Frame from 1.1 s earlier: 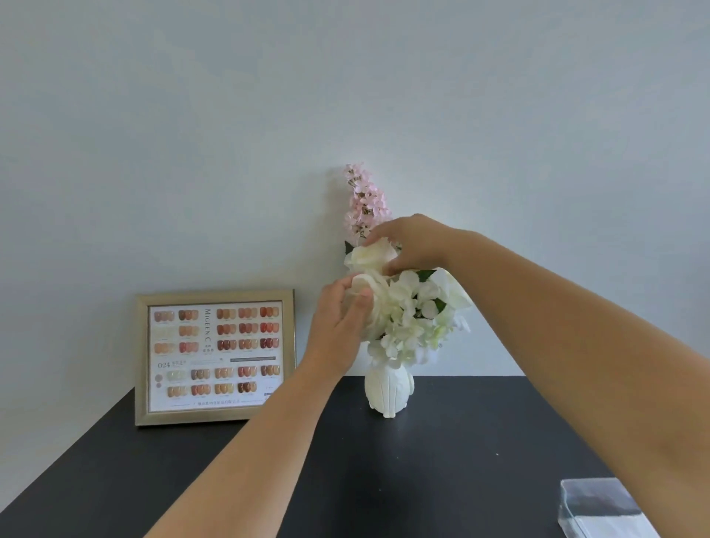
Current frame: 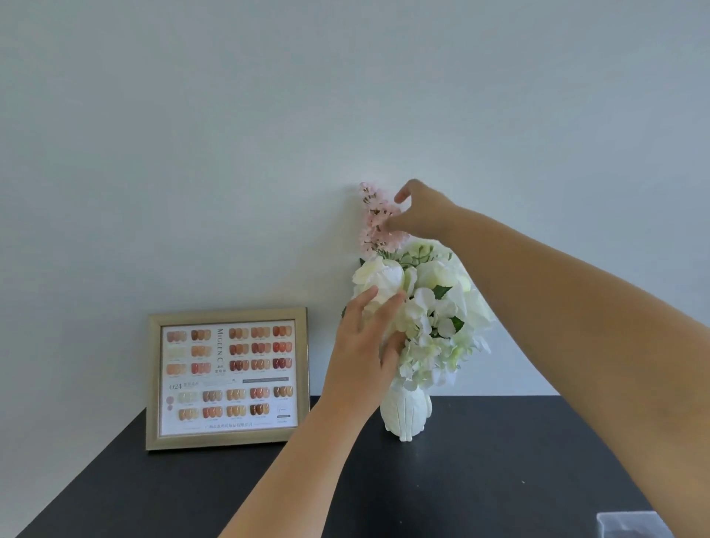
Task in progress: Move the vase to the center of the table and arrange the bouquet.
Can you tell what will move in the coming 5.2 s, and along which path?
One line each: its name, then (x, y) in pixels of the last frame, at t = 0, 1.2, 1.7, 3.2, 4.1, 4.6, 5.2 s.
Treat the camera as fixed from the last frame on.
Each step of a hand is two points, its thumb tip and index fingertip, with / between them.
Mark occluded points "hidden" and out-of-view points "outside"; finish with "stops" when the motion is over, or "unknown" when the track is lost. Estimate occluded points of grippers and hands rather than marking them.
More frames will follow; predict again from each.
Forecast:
left hand: (399, 336)/(403, 292) (385, 322)/(380, 280) (410, 324)/(391, 286) (377, 328)/(386, 295) (387, 327)/(364, 291) (346, 337)/(332, 314) (378, 383)/(375, 390)
right hand: (380, 226)/(396, 202) (432, 217)/(443, 228) (450, 311)/(452, 297) (436, 326)/(447, 327) (471, 303)/(472, 283) (494, 347)/(491, 335) (434, 390)/(428, 401)

